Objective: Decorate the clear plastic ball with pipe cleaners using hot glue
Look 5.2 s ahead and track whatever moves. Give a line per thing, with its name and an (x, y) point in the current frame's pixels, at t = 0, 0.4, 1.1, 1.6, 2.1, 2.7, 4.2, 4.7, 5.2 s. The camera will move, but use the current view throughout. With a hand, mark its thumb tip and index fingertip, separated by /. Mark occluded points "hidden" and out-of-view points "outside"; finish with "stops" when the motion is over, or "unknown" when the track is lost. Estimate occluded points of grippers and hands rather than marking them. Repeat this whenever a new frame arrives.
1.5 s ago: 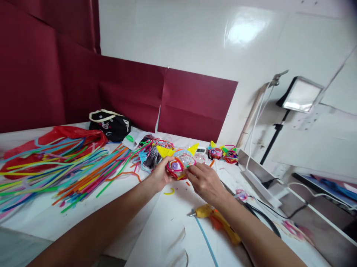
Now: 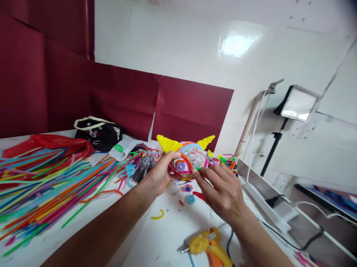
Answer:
decorated plastic ball with yellow horns: (189, 160) (188, 159) (189, 159) (190, 158) (191, 159) (192, 162) (193, 162) (194, 163) (196, 163)
left hand: (180, 154)/(181, 155) (181, 153)/(180, 154) (181, 150)/(184, 151) (198, 169)/(190, 153) (196, 166)/(187, 150) (198, 167)/(188, 153) (198, 167)/(187, 156) (200, 169)/(188, 157) (200, 172)/(187, 157)
right hand: (199, 181)/(193, 175) (201, 181)/(194, 174) (203, 182)/(195, 175) (202, 181)/(195, 175) (205, 178)/(199, 174) (208, 178)/(198, 175) (207, 171)/(206, 174) (208, 171)/(209, 176) (209, 174)/(212, 181)

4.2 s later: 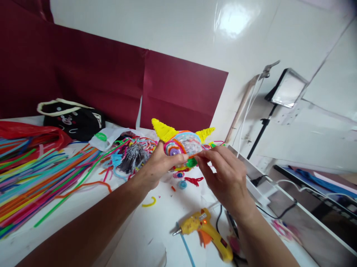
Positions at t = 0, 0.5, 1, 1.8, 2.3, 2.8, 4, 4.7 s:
left hand: (189, 154)/(178, 143) (192, 156)/(178, 144) (191, 159)/(178, 144) (196, 162)/(184, 144) (194, 159)/(185, 145) (192, 158)/(180, 146) (189, 155)/(182, 144) (187, 154)/(182, 144)
right hand: (200, 158)/(198, 161) (200, 157)/(201, 162) (201, 160)/(204, 168) (200, 159)/(205, 168) (203, 159)/(202, 165) (201, 160)/(202, 165) (206, 158)/(208, 162) (209, 162)/(201, 161)

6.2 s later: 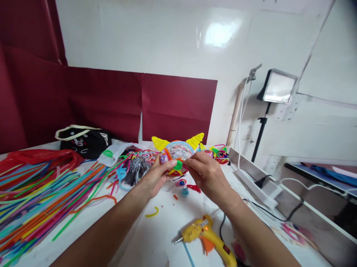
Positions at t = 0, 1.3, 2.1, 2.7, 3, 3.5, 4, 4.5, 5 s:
decorated plastic ball with yellow horns: (178, 156) (178, 161) (177, 162) (174, 161) (167, 156) (164, 154) (155, 170) (151, 171) (155, 172)
yellow hot glue gun: (202, 230) (202, 230) (202, 230) (202, 230) (202, 230) (200, 229) (201, 231) (200, 214) (219, 180)
left hand: (178, 162)/(173, 149) (180, 165)/(165, 152) (180, 165)/(165, 150) (178, 164)/(164, 151) (170, 157)/(159, 150) (163, 156)/(155, 148) (153, 173)/(147, 161) (150, 174)/(147, 164) (148, 172)/(153, 167)
right hand: (187, 164)/(182, 167) (190, 170)/(183, 171) (188, 170)/(184, 171) (187, 166)/(185, 166) (194, 180)/(192, 181) (212, 245)/(209, 237) (217, 253)/(217, 247) (208, 242)/(210, 233) (207, 196)/(210, 191)

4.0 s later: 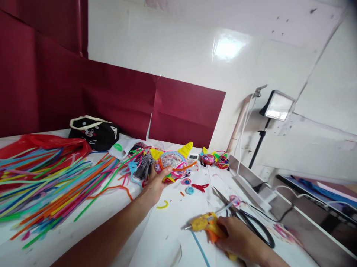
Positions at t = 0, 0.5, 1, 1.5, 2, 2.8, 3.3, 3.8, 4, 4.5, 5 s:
decorated plastic ball with yellow horns: (171, 165) (168, 166) (173, 166) (176, 168) (178, 169) (179, 171) stops
yellow hot glue gun: (208, 223) (214, 205) (233, 177) (220, 190) (217, 198) stops
left hand: (171, 167)/(163, 157) (169, 168)/(163, 159) (167, 166)/(169, 163) (167, 165)/(172, 164) (169, 166)/(174, 166) (170, 168)/(175, 167) stops
right hand: (222, 242)/(221, 238) (224, 225)/(222, 220) (224, 188)/(224, 187) (211, 199)/(213, 191) (211, 202)/(212, 191) (211, 201)/(212, 194) stops

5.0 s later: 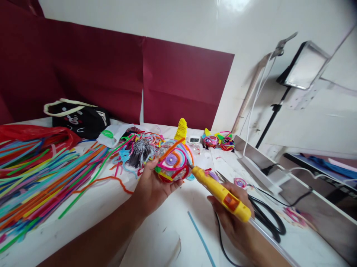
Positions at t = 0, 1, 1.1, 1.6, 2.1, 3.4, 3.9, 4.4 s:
decorated plastic ball with yellow horns: (174, 160) (172, 159) (173, 159) (169, 155) (162, 151) (171, 159) (174, 162) (176, 164)
yellow hot glue gun: (224, 196) (224, 197) (223, 197) (219, 202) (198, 211) (196, 215) stops
left hand: (161, 157)/(171, 155) (160, 156)/(170, 153) (160, 156)/(170, 153) (156, 153)/(164, 150) (150, 149)/(156, 146) (163, 158)/(169, 155) (169, 163)/(170, 154) (174, 170)/(167, 153)
right hand: (215, 197)/(215, 192) (213, 199)/(213, 191) (214, 198)/(215, 190) (214, 201)/(212, 190) (209, 218)/(196, 201) (185, 164)/(191, 163) (189, 168)/(190, 159) (192, 171)/(193, 161)

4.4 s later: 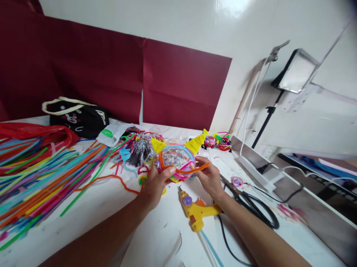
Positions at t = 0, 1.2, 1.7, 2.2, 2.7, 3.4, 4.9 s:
left hand: (175, 167)/(168, 152) (174, 167)/(170, 154) (173, 163)/(175, 158) (173, 164)/(174, 157) stops
right hand: (192, 169)/(193, 159) (191, 170)/(194, 171) stops

